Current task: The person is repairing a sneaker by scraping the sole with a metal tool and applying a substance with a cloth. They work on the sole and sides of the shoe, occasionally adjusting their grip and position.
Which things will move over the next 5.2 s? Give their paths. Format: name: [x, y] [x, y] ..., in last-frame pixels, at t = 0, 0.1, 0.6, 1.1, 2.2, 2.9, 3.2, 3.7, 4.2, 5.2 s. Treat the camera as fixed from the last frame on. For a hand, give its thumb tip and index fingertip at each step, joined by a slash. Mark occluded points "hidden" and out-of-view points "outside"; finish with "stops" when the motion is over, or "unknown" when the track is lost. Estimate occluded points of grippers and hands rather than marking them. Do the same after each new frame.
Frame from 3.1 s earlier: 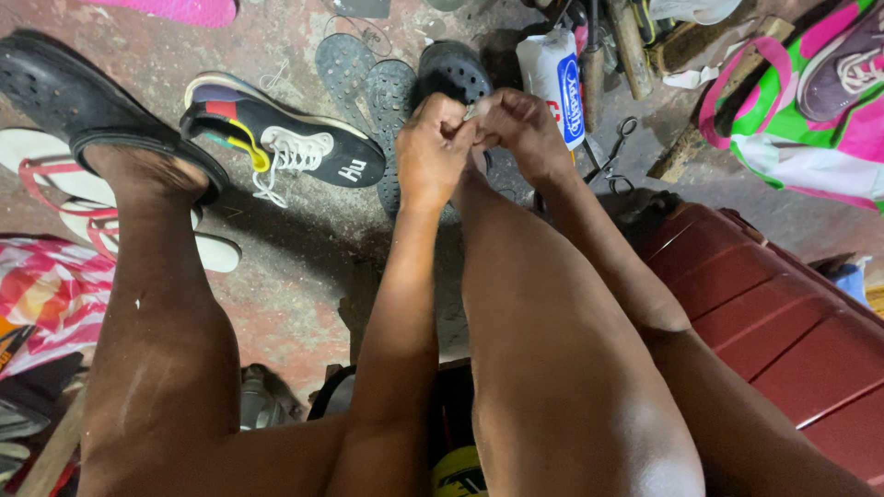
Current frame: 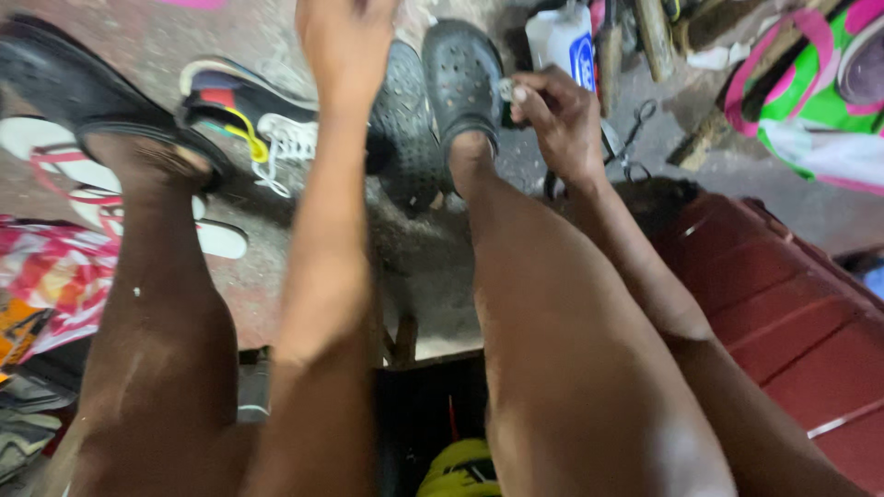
black sneaker with white laces and yellow collar: [265, 120] [265, 120] [276, 132] [237, 197] outside outside outside outside outside outside
small gray cloth wad: [506, 91] [510, 93] [570, 122] [606, 135] outside outside outside outside outside outside
left hand: outside/[349, 0] [333, 35]/[331, 62] [367, 132]/[279, 160] [270, 167]/[278, 137] outside outside outside outside outside/[261, 496] outside
right hand: [516, 89]/[509, 83] [518, 90]/[511, 84] [577, 121]/[570, 118] [624, 139]/[612, 126] outside outside outside outside outside outside

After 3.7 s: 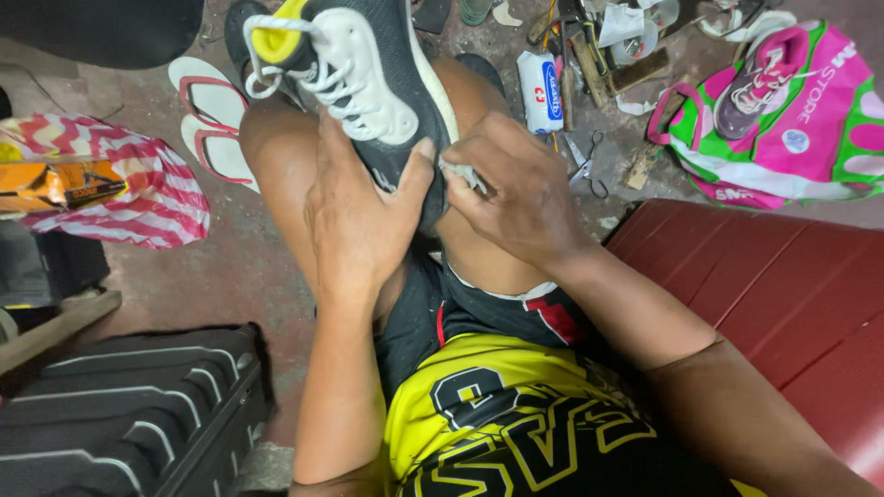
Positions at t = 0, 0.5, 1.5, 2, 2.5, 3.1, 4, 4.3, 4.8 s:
black sneaker with white laces and yellow collar: [367, 86] [359, 86] [368, 93] [363, 93] [377, 108] [360, 95] [342, 87] [352, 78] [355, 68]
small gray cloth wad: [461, 173] [446, 145] [442, 180] [450, 191] [455, 193] [452, 199] [448, 151] [444, 178] [447, 181]
left hand: [424, 152]/[322, 95] [402, 153]/[340, 115] [396, 137]/[330, 105] [388, 131]/[339, 120] [414, 136]/[335, 108] [418, 137]/[342, 116] [422, 135]/[334, 107] [429, 137]/[340, 100] [424, 134]/[347, 80]
right hand: [452, 176]/[453, 156] [444, 152]/[443, 128] [451, 195]/[444, 170] [447, 193]/[448, 175] [464, 207]/[451, 187] [454, 209]/[450, 187] [449, 159]/[452, 142] [452, 191]/[447, 161] [447, 187]/[450, 156]

